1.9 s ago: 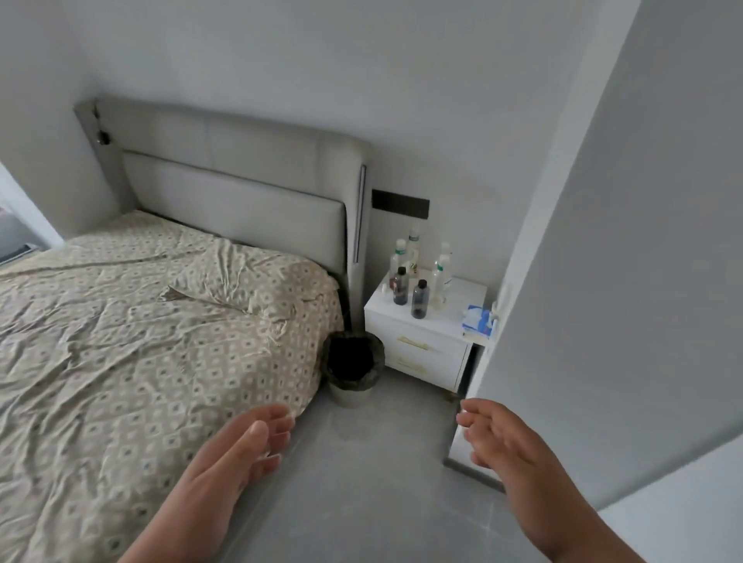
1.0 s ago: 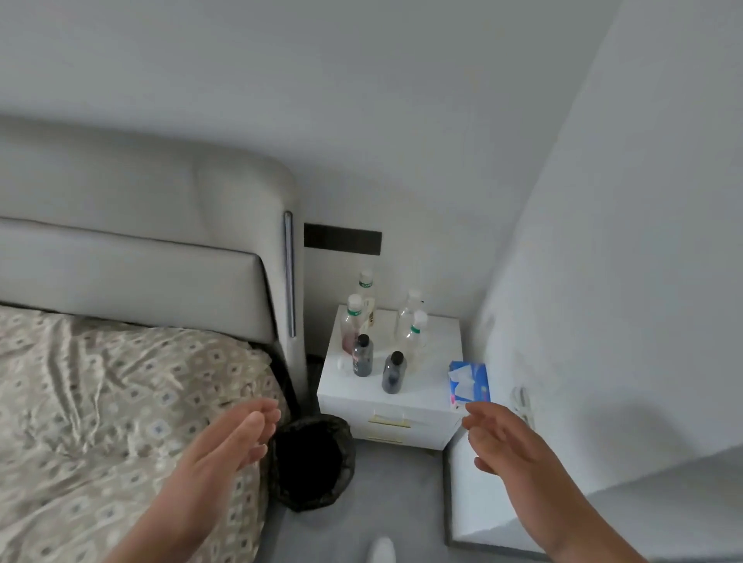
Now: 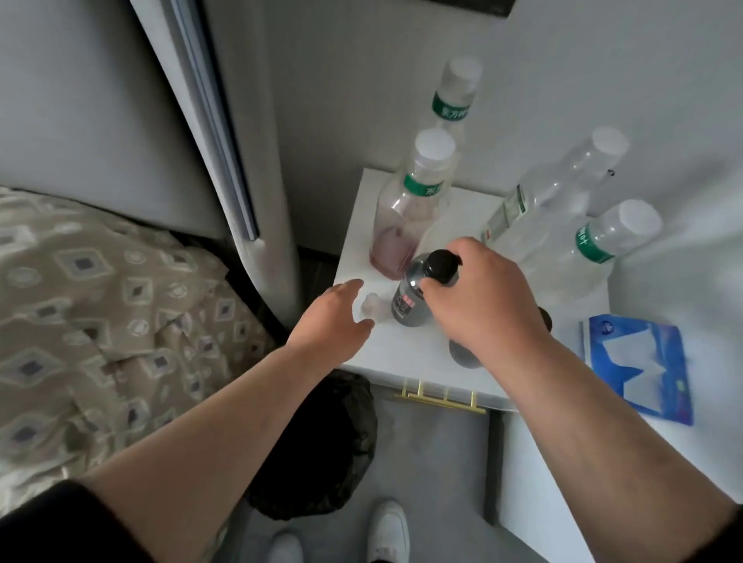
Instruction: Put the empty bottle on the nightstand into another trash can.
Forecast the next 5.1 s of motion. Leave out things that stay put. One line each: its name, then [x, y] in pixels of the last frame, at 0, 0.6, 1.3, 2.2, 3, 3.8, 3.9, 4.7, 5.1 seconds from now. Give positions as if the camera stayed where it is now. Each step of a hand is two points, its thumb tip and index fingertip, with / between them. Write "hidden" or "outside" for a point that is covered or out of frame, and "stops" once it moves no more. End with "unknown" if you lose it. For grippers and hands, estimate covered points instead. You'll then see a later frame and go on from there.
small dark bottle with black cap: [419, 290] [376, 361] [320, 413] hidden hidden hidden hidden hidden hidden
small dark bottle with black cap: [470, 349] [470, 349] [470, 349] [470, 349] [470, 349] [470, 349] [470, 349] [470, 356] [355, 434]
bottle with reddish tea residue: [407, 212] [407, 212] [407, 212] [407, 212] [407, 212] [407, 212] [407, 212] [389, 235] [187, 440]
tiny clear bottle with white top: [373, 306] [231, 398] [285, 426] hidden [274, 422] hidden hidden hidden hidden
left hand: [369, 318]/[359, 277] [260, 399]/[249, 391] [290, 430]/[297, 427] [298, 408]/[296, 406] [273, 446]/[280, 437] [472, 153]/[404, 98] [492, 138]/[428, 72] [401, 199]/[381, 134] [140, 464]/[134, 386]
right hand: [429, 274]/[442, 261] [374, 384]/[394, 344] [305, 421]/[317, 402] [302, 401]/[313, 387] [310, 434]/[304, 423] [561, 330]/[568, 301] [540, 342]/[552, 311] [499, 365]/[524, 334] [350, 452]/[349, 409]

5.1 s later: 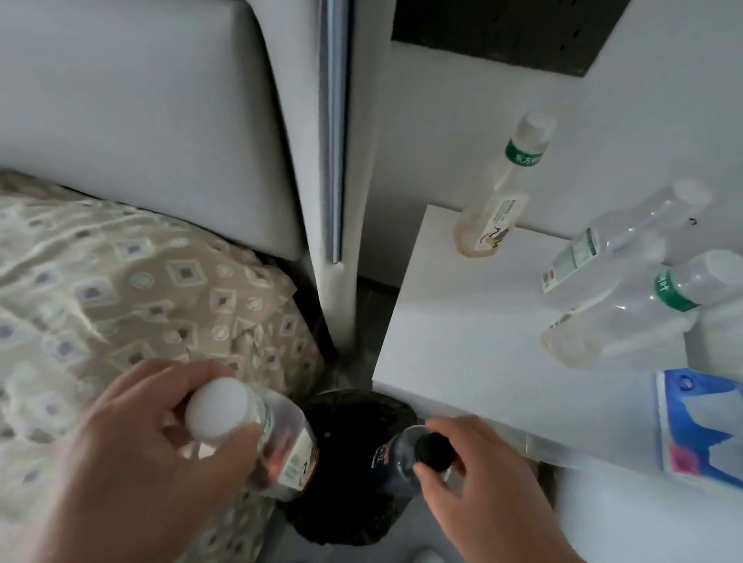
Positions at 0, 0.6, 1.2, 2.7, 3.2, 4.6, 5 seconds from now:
small dark bottle with black cap: [409, 460] [372, 458] [367, 446] hidden hidden hidden hidden
bottle with reddish tea residue: [265, 439] [334, 447] [329, 448] hidden hidden hidden hidden
clear bottle with white cap: [615, 241] [615, 241] [615, 241] [615, 241] [615, 241] [290, 428] [317, 430]
clear bottle with green neck band: [633, 313] [633, 313] [633, 313] [633, 313] [633, 313] [377, 449] [362, 455]
left hand: [250, 446]/[248, 377] [326, 455]/[317, 438] [318, 450]/[316, 453] [396, 415]/[387, 403] [707, 201]/[651, 147] [289, 420]/[270, 374] [318, 421]/[301, 389]
right hand: [413, 473]/[413, 431] [358, 458]/[363, 441] [356, 450]/[354, 441] [427, 396]/[419, 378] outside [371, 459]/[381, 414] [350, 439]/[355, 429]

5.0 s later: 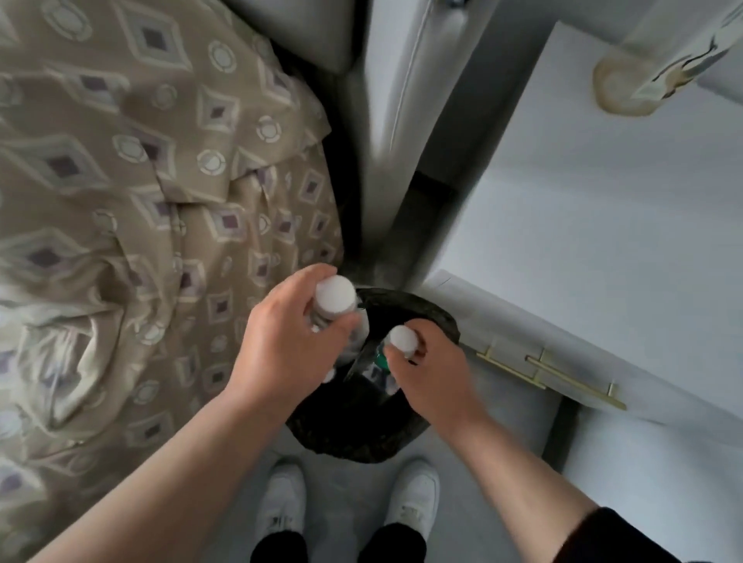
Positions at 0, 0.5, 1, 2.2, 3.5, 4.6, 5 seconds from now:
clear bottle with green neck band: [387, 366] [378, 351] [379, 341] [403, 344] [403, 344] [403, 344] [401, 327]
bottle with crane label: [664, 58] [664, 58] [664, 58] [664, 58] [646, 97] [385, 370] [369, 364]
left hand: [354, 314]/[334, 265] [366, 256]/[347, 222] [361, 247]/[344, 225] [516, 139]/[472, 101] [332, 353]/[282, 310] [315, 423]/[284, 354] [315, 425]/[283, 355]
right hand: [385, 346]/[393, 334] [381, 314]/[380, 305] [378, 315]/[399, 273] outside outside [380, 351]/[391, 319] [364, 316]/[375, 311]

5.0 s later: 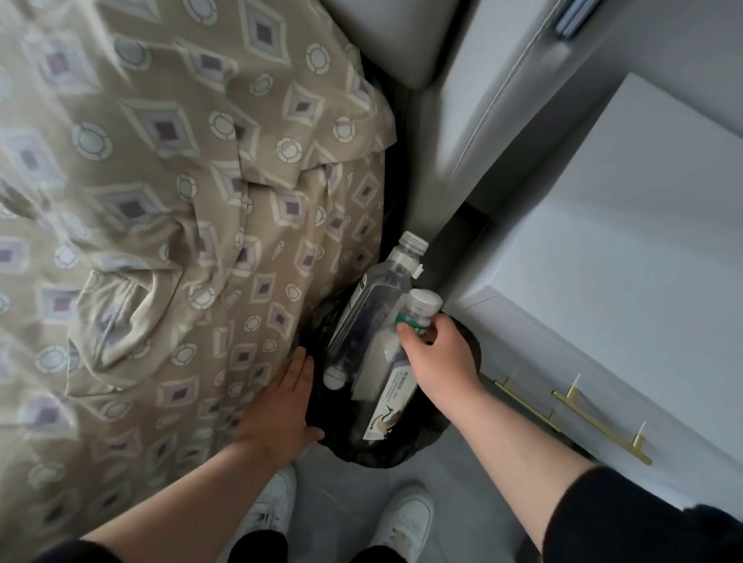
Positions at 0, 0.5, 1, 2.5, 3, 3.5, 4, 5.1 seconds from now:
clear bottle with green neck band: [435, 338] [433, 320] [431, 306] hidden hidden hidden hidden hidden
left hand: [327, 423]/[308, 347] [332, 396]/[307, 345] [327, 331]/[329, 343] unknown
right hand: [399, 321]/[409, 319] [447, 353]/[446, 367] [438, 362]/[435, 366] unknown

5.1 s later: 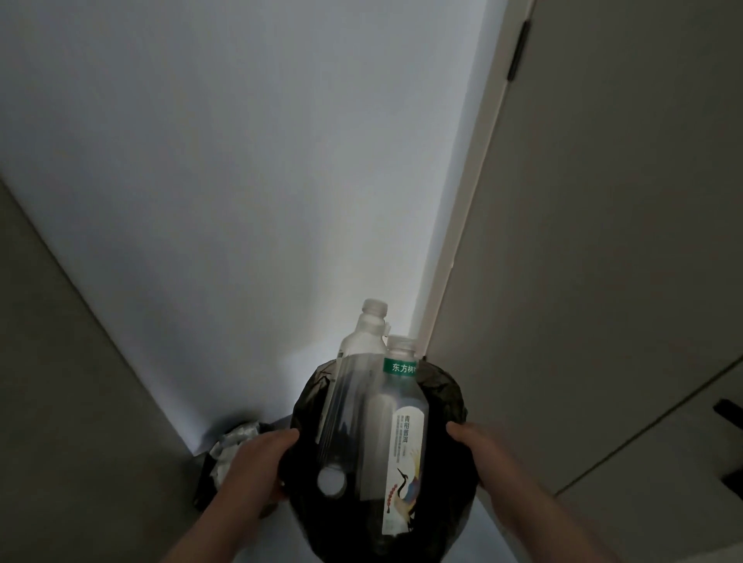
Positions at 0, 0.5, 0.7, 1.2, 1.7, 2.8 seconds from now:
trash can with black liner: [378, 464] [374, 367] [374, 360] [356, 393] [328, 417] [320, 418]
bottle with reddish tea residue: [332, 481] [343, 381] [348, 376] [340, 407] [316, 431] [308, 435]
clear bottle with white cap: [352, 391] [344, 325] [341, 326] [332, 374] [309, 400] [305, 402]
bottle with crane label: [394, 447] [381, 352] [376, 348] [359, 385] [331, 412] [324, 411]
left hand: [296, 431]/[304, 439] [313, 358]/[320, 361] [318, 358]/[323, 366] [317, 397]/[321, 400] [299, 421]/[302, 425] [292, 421]/[295, 425]
right hand: [443, 426]/[431, 433] [411, 335]/[405, 342] [402, 330]/[397, 335] [373, 369]/[373, 376] [345, 400]/[346, 404] [335, 403]/[334, 406]

